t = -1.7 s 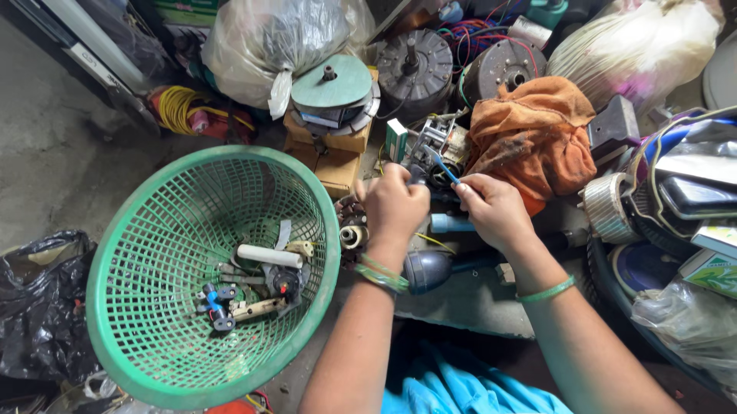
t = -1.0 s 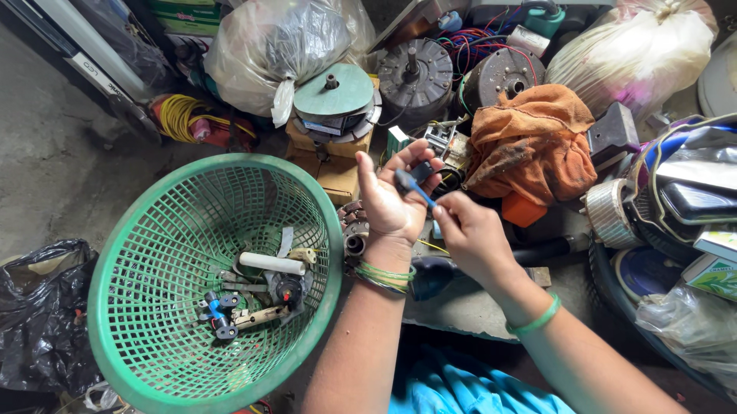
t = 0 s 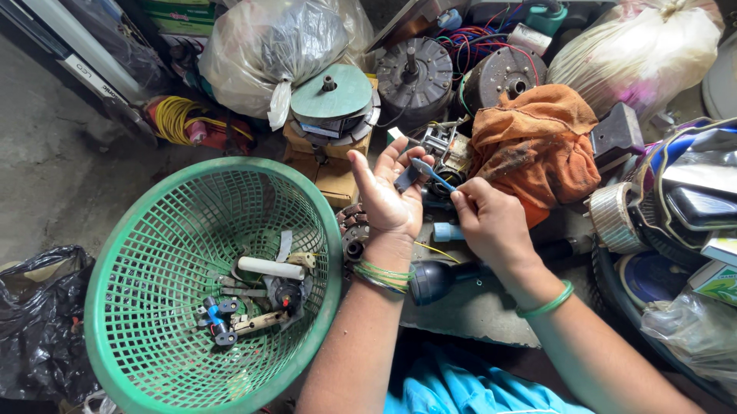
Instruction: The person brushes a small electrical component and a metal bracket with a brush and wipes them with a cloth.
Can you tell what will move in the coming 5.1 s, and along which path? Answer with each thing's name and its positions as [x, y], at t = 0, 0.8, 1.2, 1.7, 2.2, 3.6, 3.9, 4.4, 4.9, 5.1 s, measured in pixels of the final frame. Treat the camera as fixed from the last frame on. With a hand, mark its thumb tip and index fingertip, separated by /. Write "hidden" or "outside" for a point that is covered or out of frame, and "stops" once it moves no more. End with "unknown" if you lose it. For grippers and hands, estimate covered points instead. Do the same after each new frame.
blue toothbrush: [441, 182] [432, 192] [459, 166] [459, 165] [445, 171] [454, 168] [453, 174] [450, 174] [446, 169] [446, 168]
metal hinge bracket: [409, 177] [416, 181] [439, 160] hidden hidden [425, 169] [406, 175] hidden hidden hidden
left hand: [349, 154]/[406, 140] [379, 148]/[415, 144] [410, 135]/[438, 134] [365, 145]/[391, 145] [404, 193]/[401, 195] [419, 171]/[431, 163] [408, 191]/[404, 182] [389, 169]/[389, 163] [406, 171]/[409, 171] [404, 170]/[404, 169]
right hand: [454, 193]/[461, 197] [445, 207]/[450, 210] [469, 183]/[468, 191] [467, 181]/[466, 192] [456, 187]/[457, 192] [463, 185]/[458, 192] [458, 188]/[456, 194] [455, 189]/[454, 195] [453, 186]/[452, 192] [452, 184]/[451, 190]

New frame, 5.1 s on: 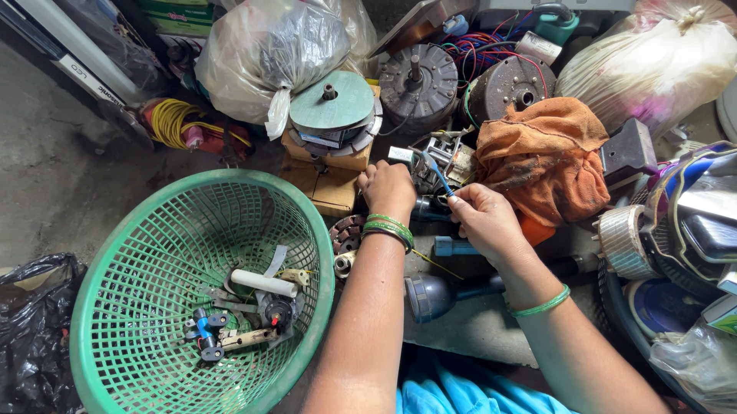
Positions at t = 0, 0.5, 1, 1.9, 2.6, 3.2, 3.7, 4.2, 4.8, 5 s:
blue toothbrush: [443, 182] [455, 180] [463, 161] [464, 170] [404, 198] [436, 169] [451, 176] stops
metal hinge bracket: hidden [407, 153] [423, 168] [410, 162] [398, 173] [403, 178] [435, 206] [424, 208] [429, 205] [430, 204]
left hand: [402, 180]/[402, 179] [410, 163]/[400, 157] [417, 166]/[424, 158] [386, 159]/[393, 159] [374, 163]/[377, 148] [392, 160]/[398, 170] [440, 182]/[438, 187] [430, 172]/[432, 182] [429, 181]/[438, 179] [418, 178]/[432, 175]
right hand: [448, 197]/[448, 203] [434, 203]/[437, 200] [443, 183]/[436, 177] [466, 181]/[464, 197] [413, 210]/[424, 223] [433, 188]/[430, 202] [427, 194]/[426, 198] [431, 200]/[426, 200] [431, 202]/[429, 192] [438, 201]/[434, 193]

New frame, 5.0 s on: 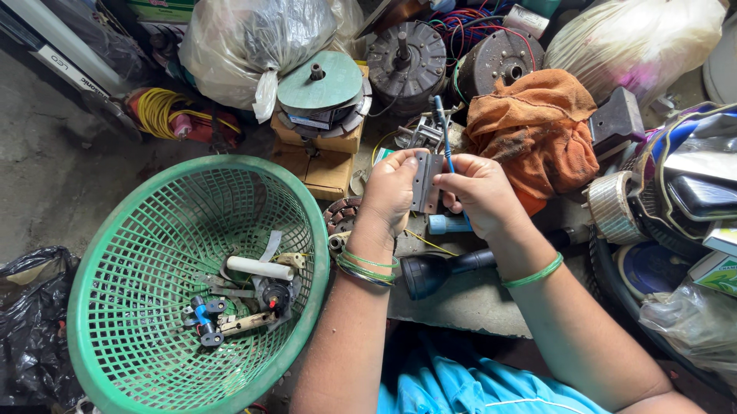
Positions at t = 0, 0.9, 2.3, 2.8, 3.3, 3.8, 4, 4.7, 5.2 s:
blue toothbrush: [448, 153] [434, 167] [365, 131] [404, 114] [449, 144] [461, 172] [451, 172] [508, 139] [489, 150]
metal hinge bracket: [426, 183] [419, 183] [314, 158] [300, 168] [314, 171] stops
dark cylindrical rod: hidden hidden hidden hidden hidden hidden hidden [454, 190] [362, 153]
left hand: [414, 157]/[428, 154] [401, 145]/[418, 143] [311, 152]/[311, 165] [323, 156]/[320, 151] [352, 136]/[367, 136] [375, 150]/[385, 149] [405, 163]/[408, 158] [449, 183]/[464, 179] [374, 164]/[374, 163]
right hand: [435, 178]/[430, 171] [452, 192]/[439, 158] [342, 166]/[353, 157] [378, 136]/[376, 135] [437, 175]/[439, 172] [461, 199]/[464, 180] [454, 199]/[461, 179] [480, 154]/[470, 157] [466, 172]/[461, 164]

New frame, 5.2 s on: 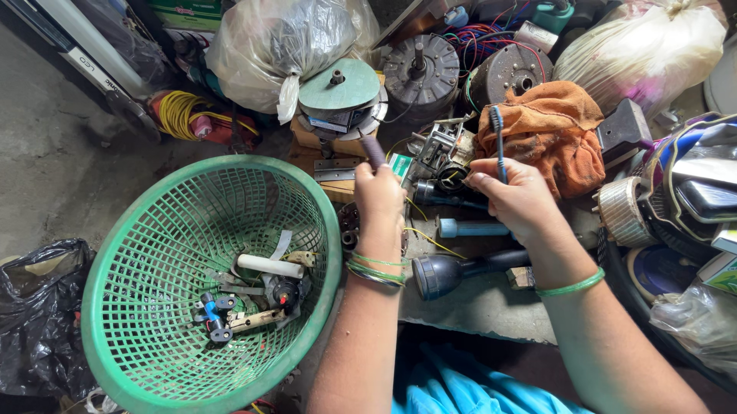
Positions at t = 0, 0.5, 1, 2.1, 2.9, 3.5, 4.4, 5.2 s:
blue toothbrush: [500, 155] [399, 150] [384, 133] [460, 126] [459, 189] [456, 188] [445, 193] [446, 207]
small green and white box: [400, 167] [400, 167] [386, 166] [425, 166] [433, 186] [417, 193] stops
dark cylindrical rod: [374, 155] [356, 172] [357, 164] hidden [379, 176] stops
left hand: [386, 167]/[386, 166] [353, 175]/[331, 164] [357, 175]/[335, 164] [377, 151]/[395, 154] [422, 168]/[438, 156] [413, 185]/[428, 169] [401, 156]/[422, 151] [392, 150]/[426, 166]
right hand: [476, 176]/[471, 168] [399, 180]/[401, 162] [389, 180]/[389, 147] [435, 147]/[428, 143] [471, 219]/[460, 188] [466, 209]/[456, 183] [465, 219]/[445, 185] [461, 227]/[448, 208]

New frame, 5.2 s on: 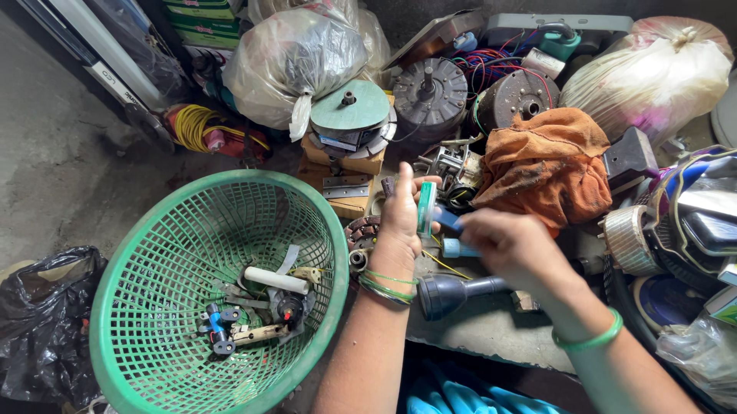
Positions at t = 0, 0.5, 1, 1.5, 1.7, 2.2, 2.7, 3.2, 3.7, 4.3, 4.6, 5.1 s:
blue toothbrush: [457, 223] [469, 201] [469, 187] [432, 178] [333, 203] [233, 252] [497, 178] [528, 191] [455, 212] [453, 205] [466, 199] [468, 196]
small green and white box: [426, 208] [410, 204] [424, 186] [395, 198] [374, 220] [320, 276] [265, 334] stops
light blue tube-shaped torch: [461, 247] [461, 247] [461, 247] [461, 247] [461, 247] [461, 247] [461, 247] [490, 241] [458, 188] [452, 190] [447, 188] [451, 184]
left hand: [404, 165]/[438, 181] [389, 174]/[405, 181] [447, 201]/[435, 169] [405, 209]/[397, 172] [337, 226]/[332, 220] [246, 273]/[250, 275] [469, 242]/[473, 234] [463, 245]/[464, 234] [434, 184]/[445, 190] [421, 183]/[438, 185] [429, 181]/[441, 187] [431, 178]/[442, 185]
right hand: [471, 243]/[458, 224] [483, 218]/[480, 205] [476, 202]/[472, 199] [439, 194]/[441, 189] [348, 226]/[351, 214] [270, 268]/[264, 260] [493, 207]/[491, 203] [534, 215]/[528, 191] [482, 255]/[462, 215] [473, 248]/[459, 209] [480, 237]/[471, 200] [486, 234]/[472, 197]

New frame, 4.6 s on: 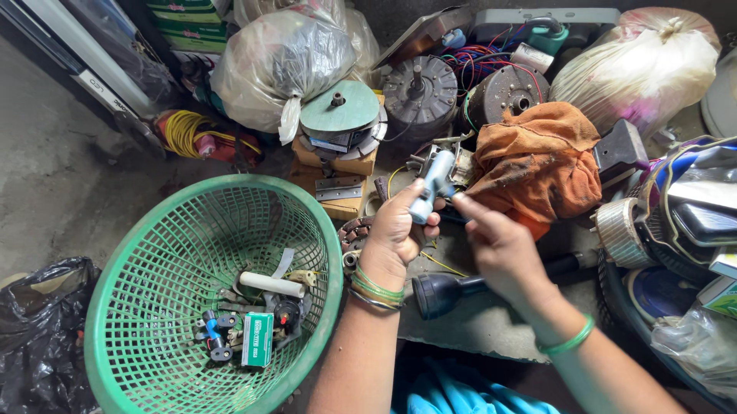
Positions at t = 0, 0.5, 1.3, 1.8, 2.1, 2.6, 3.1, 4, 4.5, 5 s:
blue toothbrush: [454, 197] [456, 194] [449, 197] [457, 187] [448, 195] [474, 177] [467, 196] [441, 193] [447, 205] [477, 177]
light blue tube-shaped torch: [432, 186] [436, 182] [437, 191] [435, 199] [431, 195] [439, 196] [414, 186] [430, 191] [429, 198] [438, 203]
left hand: [418, 181]/[429, 186] [419, 178]/[430, 184] [421, 182]/[440, 175] [423, 187]/[442, 179] [416, 180]/[433, 184] [419, 181]/[435, 190] [408, 182]/[423, 172] [416, 174]/[430, 178] [416, 179]/[436, 188] [445, 194]/[448, 173]
right hand: [469, 234]/[458, 198] [474, 231]/[459, 195] [471, 239]/[456, 201] [478, 226]/[460, 189] [474, 245]/[452, 202] [494, 215]/[482, 181] [487, 228]/[473, 196] [470, 239]/[452, 199] [475, 250]/[453, 214] [505, 226]/[484, 181]

